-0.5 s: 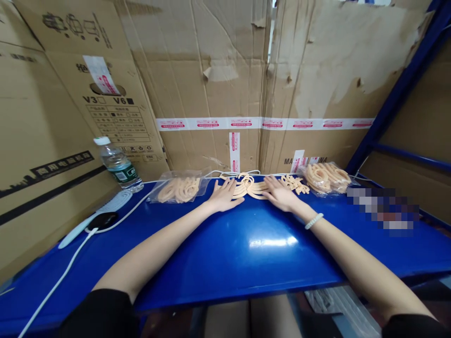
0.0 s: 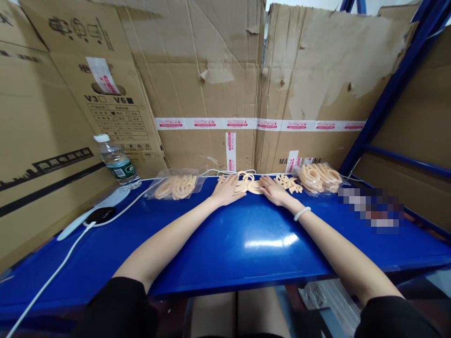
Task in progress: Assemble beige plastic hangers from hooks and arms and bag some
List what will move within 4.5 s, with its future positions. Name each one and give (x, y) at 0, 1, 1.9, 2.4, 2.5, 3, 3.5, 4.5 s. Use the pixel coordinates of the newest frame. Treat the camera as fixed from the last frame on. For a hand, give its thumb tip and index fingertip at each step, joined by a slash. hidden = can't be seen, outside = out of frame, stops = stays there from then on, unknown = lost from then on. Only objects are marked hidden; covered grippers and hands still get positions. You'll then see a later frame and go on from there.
beige plastic hanger: (247, 188) (247, 188) (245, 189) (244, 194) (244, 195) (241, 188) stops
beige plastic hook piece: hidden hidden (288, 182) (282, 180) (278, 179) (287, 176) (279, 183) (278, 182)
left hand: (245, 192)/(241, 178) (222, 202)/(226, 193) (223, 198)/(227, 197) (220, 197)/(222, 198) (219, 198)/(220, 199) (220, 197)/(214, 199) stops

